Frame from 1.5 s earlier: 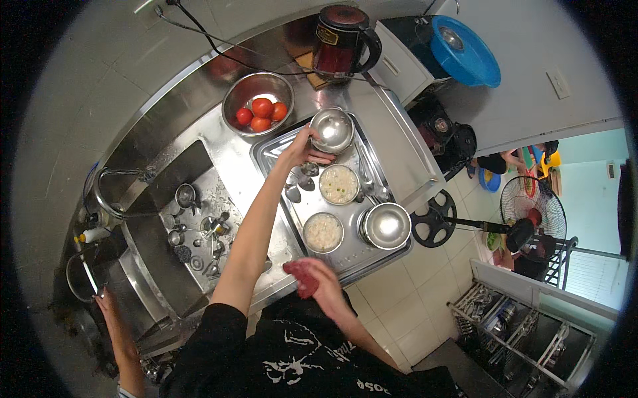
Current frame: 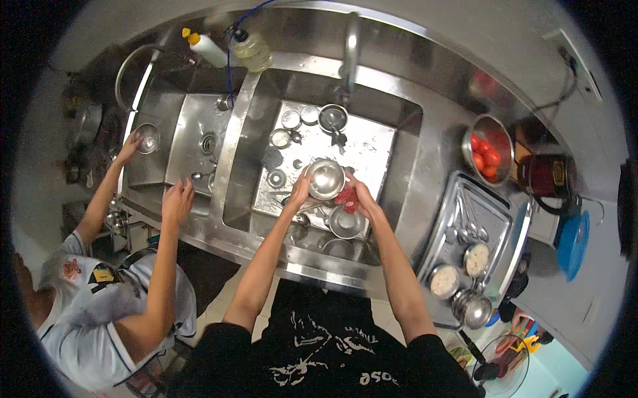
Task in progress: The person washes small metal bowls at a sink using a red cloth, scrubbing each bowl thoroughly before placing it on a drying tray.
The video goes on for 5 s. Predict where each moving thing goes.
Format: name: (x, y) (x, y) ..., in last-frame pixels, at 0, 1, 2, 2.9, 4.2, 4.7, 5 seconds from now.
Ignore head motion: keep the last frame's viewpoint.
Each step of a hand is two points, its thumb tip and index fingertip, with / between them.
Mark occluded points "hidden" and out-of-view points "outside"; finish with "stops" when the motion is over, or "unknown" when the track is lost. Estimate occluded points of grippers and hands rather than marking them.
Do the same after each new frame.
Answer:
red cloth: (347, 197) (341, 199) (342, 107) (369, 131) (351, 219) (350, 224) (356, 225)
small metal bowl: (325, 179) (310, 185) (339, 165) (323, 164) (286, 203) (289, 217) (313, 216)
chrome faucet handle: (342, 95) (342, 95) (333, 72) stops
left hand: (311, 174)/(312, 166) (295, 187)/(293, 180) (329, 174)/(322, 178) (306, 176)/(304, 146) (271, 202)/(270, 194) (274, 216)/(273, 208) (299, 213)/(295, 199)
right hand: (349, 184)/(341, 173) (346, 187)/(338, 184) (346, 95)/(336, 82) (370, 113)/(365, 112) (349, 219)/(356, 206) (351, 227)/(351, 216) (353, 226)/(358, 215)

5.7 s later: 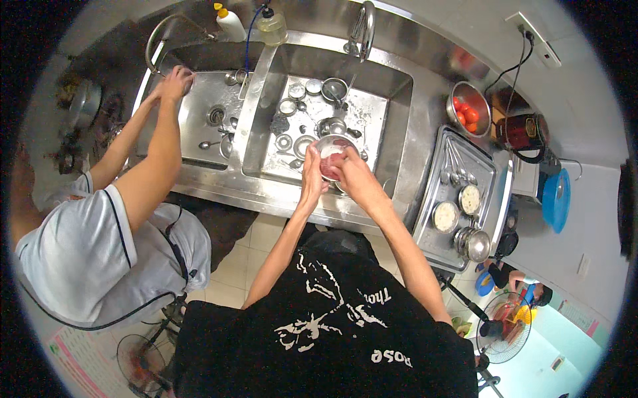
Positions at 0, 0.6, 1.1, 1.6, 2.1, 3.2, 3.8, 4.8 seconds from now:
red cloth: (333, 164) (335, 142) (315, 162) (320, 178) (343, 166) (338, 165) (361, 137) (357, 163)
small metal bowl: (335, 157) (339, 153) (329, 165) (327, 164) (331, 167) (322, 164) (345, 166) (340, 160)
left hand: (310, 148)/(318, 143) (315, 146)/(325, 139) (300, 163)/(311, 152) (299, 156)/(310, 152) (314, 153)/(318, 151) (327, 166)/(335, 160) (341, 147)/(336, 136) (330, 159)/(331, 148)
right hand: (333, 167)/(331, 162) (336, 145)/(341, 139) (318, 176)/(316, 163) (315, 185)/(319, 174) (342, 178)/(341, 164) (338, 175)/(338, 156) (357, 154)/(365, 136) (360, 155)/(357, 147)

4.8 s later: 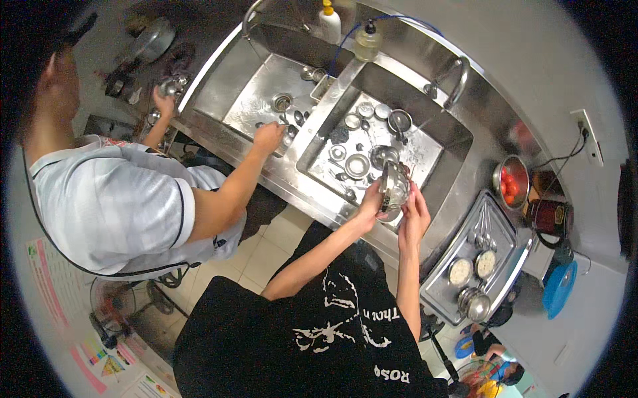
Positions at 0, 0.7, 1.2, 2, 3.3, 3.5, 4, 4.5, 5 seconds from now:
red cloth: (408, 199) (399, 221) (396, 227) (401, 238) (407, 218) (410, 211) (406, 230) (412, 245) (420, 252)
small metal bowl: (393, 190) (298, 100) hidden hidden hidden hidden hidden hidden hidden
small metal bowl: (357, 165) (357, 165) (357, 165) (351, 169) (406, 214) (415, 212) (417, 221) (425, 231) (427, 240)
left hand: (385, 186)/(388, 177) (299, 109)/(284, 108) (296, 122)/(294, 124) (344, 172)/(333, 165) (394, 198)/(400, 186) (396, 199)/(404, 190) (404, 205)/(409, 197) (411, 216)/(417, 202) (420, 228)/(425, 214)
right hand: (414, 193)/(413, 185) (410, 227)/(408, 219) (406, 236)/(403, 230) (408, 247)/(405, 241) (404, 226)/(409, 210) (406, 217)/(416, 206) (407, 231)/(412, 219) (418, 245)/(424, 230) (417, 254)/(424, 238)

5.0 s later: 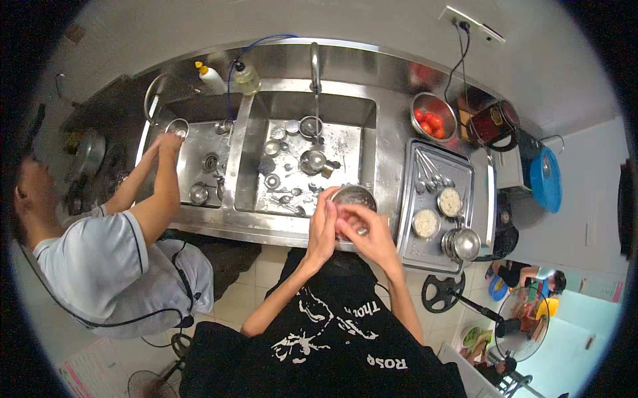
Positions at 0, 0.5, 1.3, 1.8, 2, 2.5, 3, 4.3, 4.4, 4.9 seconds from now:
red cloth: (346, 221) (319, 222) (319, 185) (315, 207) (321, 196) (311, 170) (315, 171) (322, 199) (319, 210) (333, 214)
small metal bowl: (352, 208) (323, 209) (327, 184) (322, 197) (319, 201) (312, 196) (300, 182) (312, 188) (303, 192) (216, 164)
left hand: (331, 200)/(337, 188) (304, 197)/(313, 191) (303, 174)/(310, 168) (297, 177)/(309, 179) (300, 185)/(307, 180) (310, 200)/(310, 190) (306, 192)/(301, 179) (303, 188)/(308, 184) (296, 188)/(288, 181) (218, 173)/(211, 176)
right hand: (344, 223)/(343, 207) (313, 222)/(314, 209) (321, 183)/(320, 174) (319, 208)/(313, 200) (329, 211)/(323, 201) (320, 176)/(310, 167) (321, 173)/(315, 165) (325, 182)/(320, 169) (321, 193)/(316, 180) (340, 215)/(336, 204)

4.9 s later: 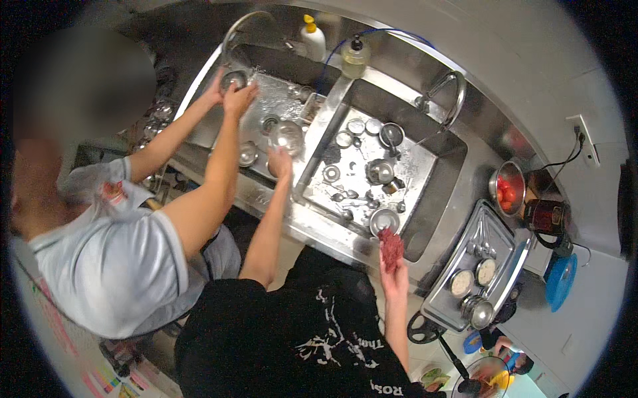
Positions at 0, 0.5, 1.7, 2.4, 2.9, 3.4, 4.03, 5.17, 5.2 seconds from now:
red cloth: (391, 249) (389, 256) hidden (412, 255) (420, 122) (442, 159) (393, 226) (386, 247) (385, 251)
small metal bowl: (380, 171) (380, 171) (379, 184) (374, 197) (368, 212) (367, 201) (395, 220) (393, 231) (392, 231)
left hand: (283, 146)/(271, 145) (273, 137)/(267, 138) (369, 178)/(368, 166) (360, 196)/(360, 184) (356, 216)/(352, 203) (356, 206)/(351, 192) (378, 209)/(382, 202) (371, 213)/(385, 213) (373, 214)/(385, 211)

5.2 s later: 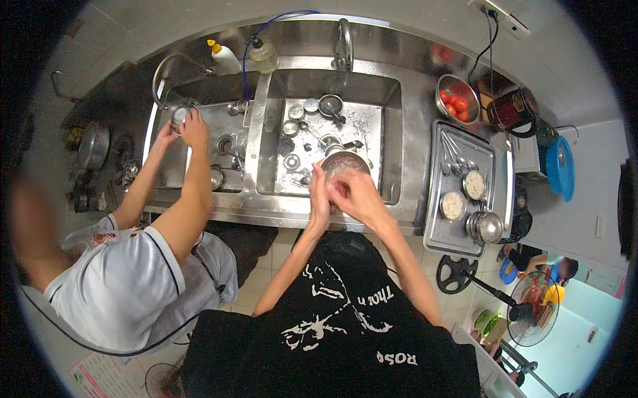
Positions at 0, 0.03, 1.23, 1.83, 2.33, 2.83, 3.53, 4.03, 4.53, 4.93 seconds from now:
red cloth: (339, 188) (340, 192) (349, 175) (337, 174) (345, 158) (356, 147) (358, 172) (391, 161) (386, 152) (356, 163)
small metal bowl: (345, 174) (343, 175) (348, 175) (338, 174) (340, 172) (341, 167) (339, 168) (369, 176) (366, 172) (350, 154)
left hand: (313, 166)/(332, 163) (315, 165)/(331, 161) (325, 164)/(325, 161) (334, 174)/(342, 175) (335, 175)/(346, 177) (348, 172)/(351, 163) (355, 176)/(355, 174) (363, 162)/(361, 151) (359, 155)/(356, 143) (346, 154)/(357, 150)
right hand: (336, 182)/(338, 179) (339, 187)/(342, 183) (356, 181)/(351, 172) (349, 170)/(337, 161) (358, 156)/(348, 142) (359, 155)/(350, 154) (352, 174)/(363, 157) (378, 169)/(380, 149) (382, 161)/(383, 143) (353, 174)/(347, 159)

